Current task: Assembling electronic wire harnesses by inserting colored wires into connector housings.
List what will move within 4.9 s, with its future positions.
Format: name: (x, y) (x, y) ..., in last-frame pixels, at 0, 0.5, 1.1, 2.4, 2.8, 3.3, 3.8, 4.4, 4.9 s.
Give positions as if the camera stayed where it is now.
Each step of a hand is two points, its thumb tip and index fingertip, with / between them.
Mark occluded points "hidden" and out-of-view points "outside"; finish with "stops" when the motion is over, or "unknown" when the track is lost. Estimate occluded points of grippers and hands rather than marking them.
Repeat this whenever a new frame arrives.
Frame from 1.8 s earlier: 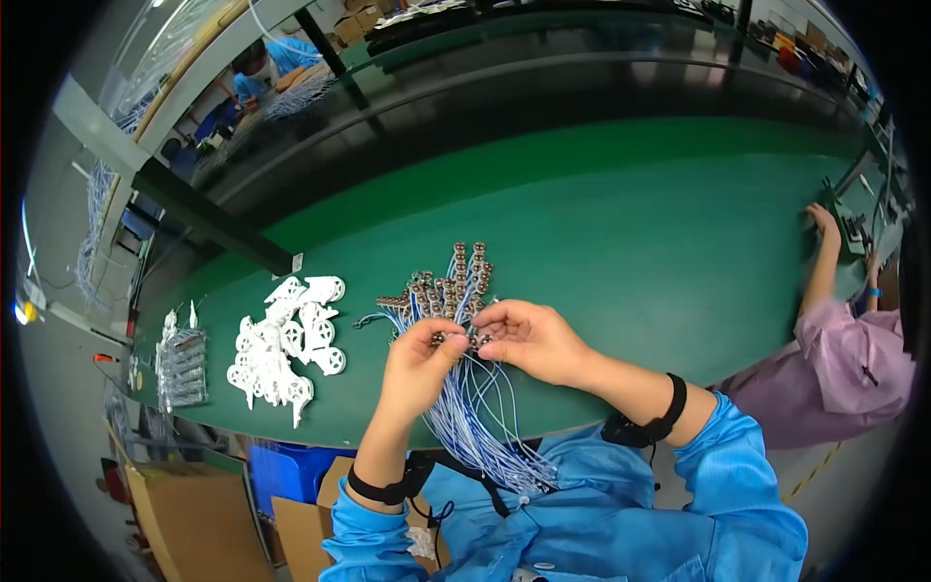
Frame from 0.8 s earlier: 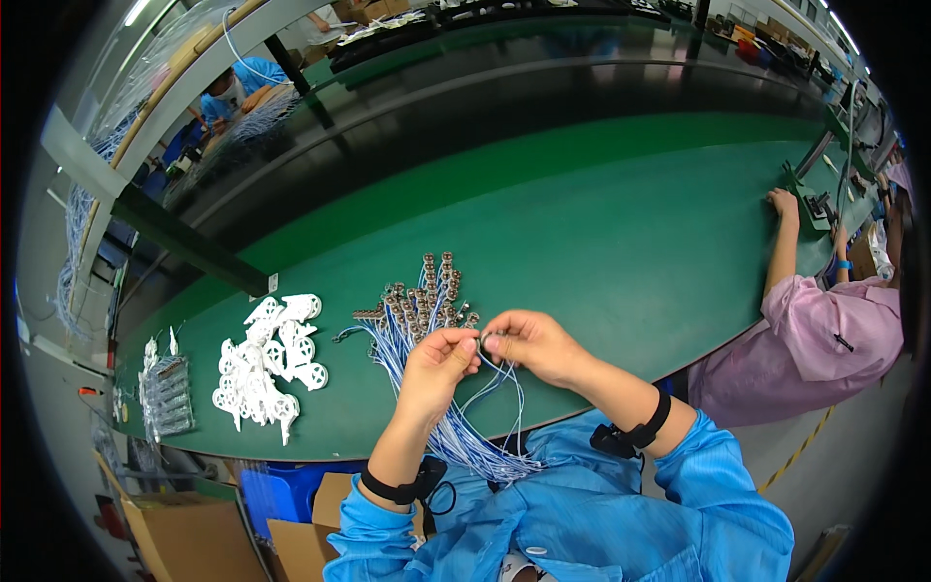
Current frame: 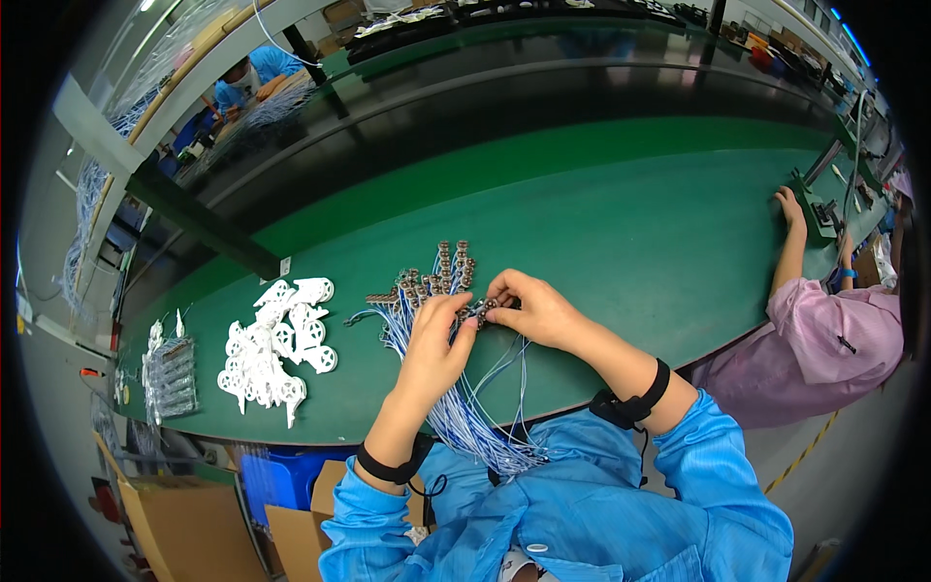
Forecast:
left hand: (470, 322)/(467, 299) (477, 304)/(469, 290) (479, 303)/(485, 299) (490, 296)/(500, 288) (497, 305)/(504, 305) (483, 323)/(464, 292) (481, 304)/(475, 292) (491, 319)/(488, 314) (492, 324)/(489, 304)
right hand: (490, 317)/(491, 299) (486, 314)/(481, 291) (492, 333)/(488, 316) (499, 307)/(496, 306) (505, 326)/(506, 316) (498, 318)/(501, 301) (487, 333)/(486, 311) (503, 336)/(501, 330) (530, 325)/(529, 299)

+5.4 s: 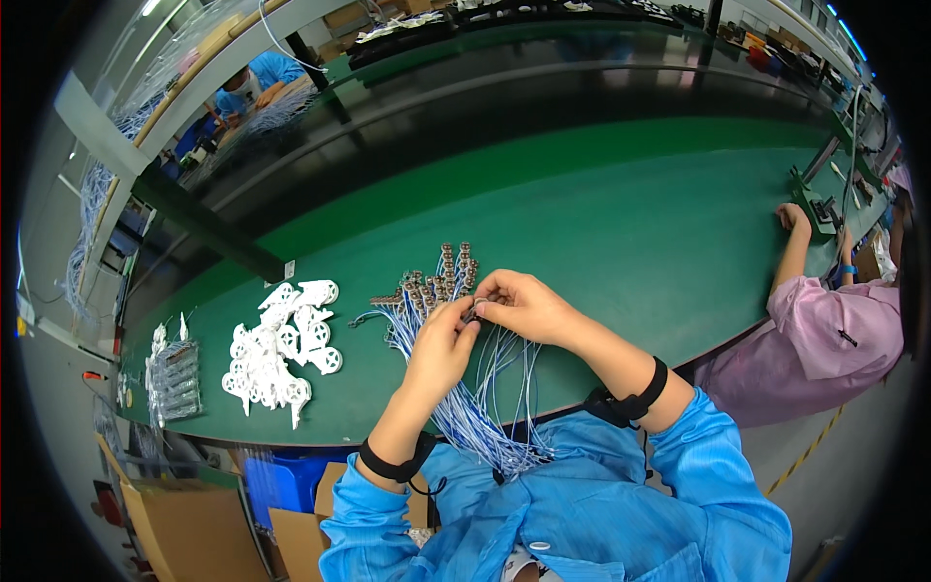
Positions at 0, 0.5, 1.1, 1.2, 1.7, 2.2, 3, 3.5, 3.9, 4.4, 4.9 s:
bundle of blue and white wires with small circuit boards: (463, 384) (465, 384) (463, 375) (465, 372) (464, 368) (474, 367) (465, 375) (455, 368) (457, 373) stops
left hand: (472, 324)/(470, 301) (497, 315)/(501, 319) (481, 305)/(468, 290) (466, 296)/(452, 283) (457, 282)/(452, 282) (491, 288)/(496, 286) (508, 292)/(507, 287) (429, 295)/(430, 288) (460, 292)/(459, 283) (434, 275)/(432, 258) (411, 295)/(412, 286)
right hand: (478, 310)/(477, 300) (504, 339)/(501, 308) (527, 332)/(523, 291) (519, 321)/(522, 291) (487, 289)/(490, 286) (501, 314)/(499, 296) (529, 326)/(537, 313) (464, 302)/(471, 292) (471, 307)/(474, 300) (519, 307)/(527, 289) (462, 343)/(475, 333)

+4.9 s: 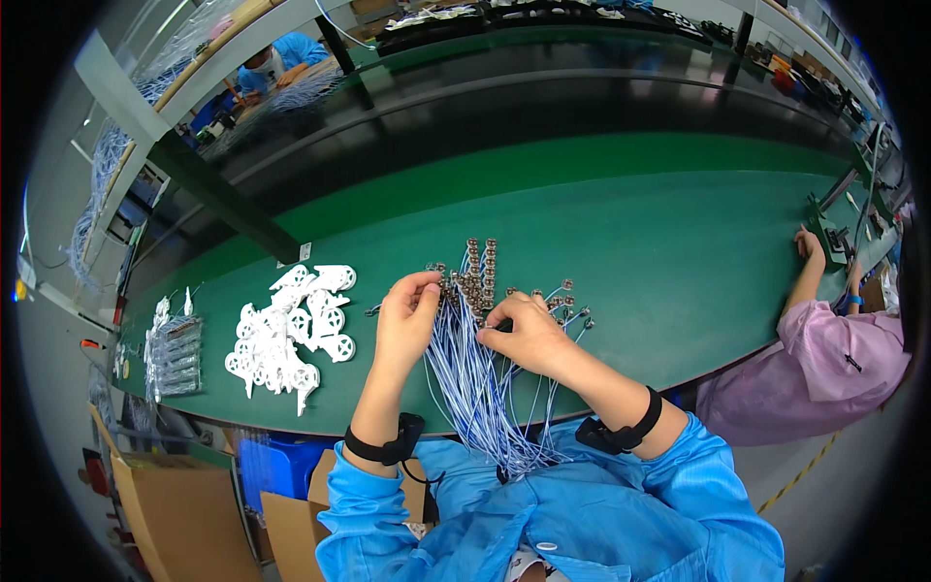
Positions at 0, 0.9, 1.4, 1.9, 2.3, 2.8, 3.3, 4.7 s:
bundle of blue and white wires with small circuit boards: (468, 370) (478, 365) (494, 368) (498, 370) (496, 370) (501, 370) stops
left hand: (436, 286)/(436, 277) (452, 305)/(448, 291) (490, 286)/(491, 291) (500, 289)/(505, 295) (500, 288)/(505, 295) (508, 291)/(519, 293) (514, 295)/(515, 301) (510, 300)/(511, 306)
right hand: (483, 340)/(496, 330) (515, 339)/(515, 334) (521, 339)/(516, 326) (521, 333)/(517, 327) (523, 323)/(524, 310) (523, 316)/(518, 312) (522, 320)/(520, 309) (545, 308)/(553, 290)

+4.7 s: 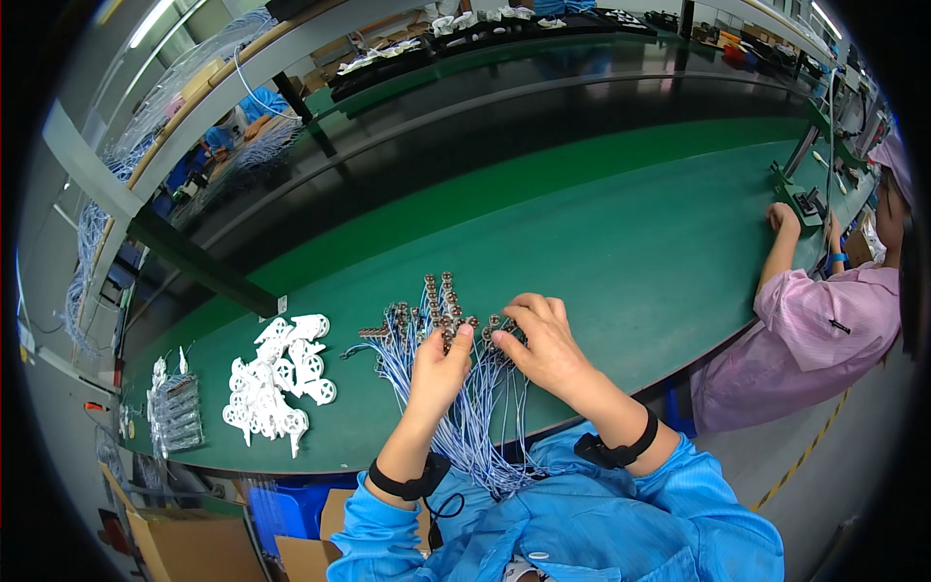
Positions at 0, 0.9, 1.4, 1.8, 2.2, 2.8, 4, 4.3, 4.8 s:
bundle of blue and white wires with small circuit boards: (471, 396) (470, 397) (470, 394) (473, 395) (471, 401) (475, 397) (450, 386) (452, 381) (447, 373)
left hand: (468, 329)/(472, 334) (458, 321)/(463, 327) (470, 326)/(477, 324) (464, 322)/(476, 328) (445, 318)/(465, 316) (467, 328)/(476, 323) (399, 330)/(395, 326) (414, 300)/(409, 280) (412, 276)/(409, 260)
right hand: (501, 333)/(508, 314) (490, 351)/(491, 343) (491, 335)/(499, 328) (490, 348)/(488, 338) (466, 374)/(475, 350) (485, 350)/(491, 342) (446, 334)/(460, 302) (434, 329)/(462, 297) (440, 324)/(451, 290)

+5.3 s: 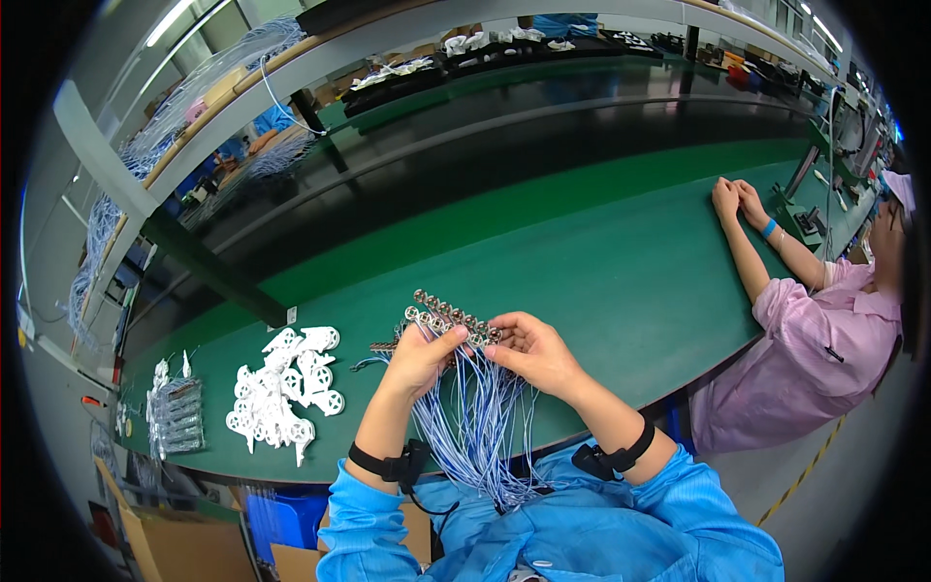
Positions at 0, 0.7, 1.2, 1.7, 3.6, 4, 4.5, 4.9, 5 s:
bundle of blue and white wires with small circuit boards: (468, 399) (477, 402) stops
left hand: (465, 329)/(465, 325) (481, 341)/(483, 329) (478, 332)/(487, 328) (472, 333)/(479, 329) (467, 329)/(480, 330) (466, 328)/(479, 318) (476, 338)/(475, 331) stops
right hand: (487, 351)/(490, 323) (500, 357)/(493, 341) (488, 349)/(492, 338) (496, 351)/(493, 338) (483, 353)/(501, 322) (486, 343)/(485, 333) (496, 343)/(494, 336) (503, 338)/(492, 337) (505, 337)/(502, 327)

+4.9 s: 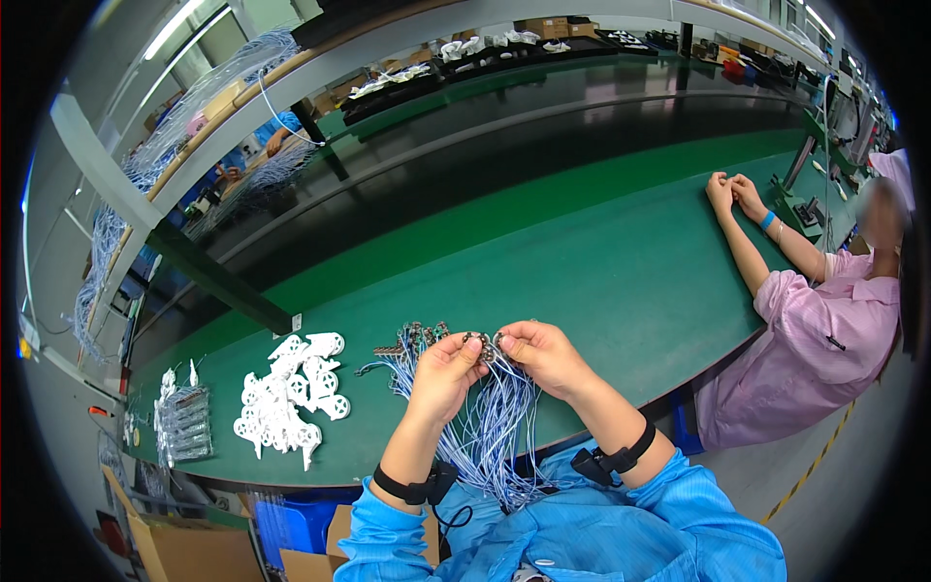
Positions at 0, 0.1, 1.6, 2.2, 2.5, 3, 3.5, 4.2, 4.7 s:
left hand: (474, 340)/(482, 338) (472, 340)/(479, 337) (478, 363)/(471, 354) (443, 368)/(459, 362) (433, 350)/(441, 340) (428, 356)/(427, 347) (434, 325)/(429, 315) (463, 328)/(477, 328) (473, 329)/(490, 322)
right hand: (504, 338)/(493, 338) (506, 338)/(503, 328) (495, 376)/(496, 364) (479, 352)/(482, 342) (476, 351)/(477, 343) (452, 354)/(462, 338) (457, 347)/(469, 335) (476, 352)/(475, 341) (486, 346)/(480, 340)

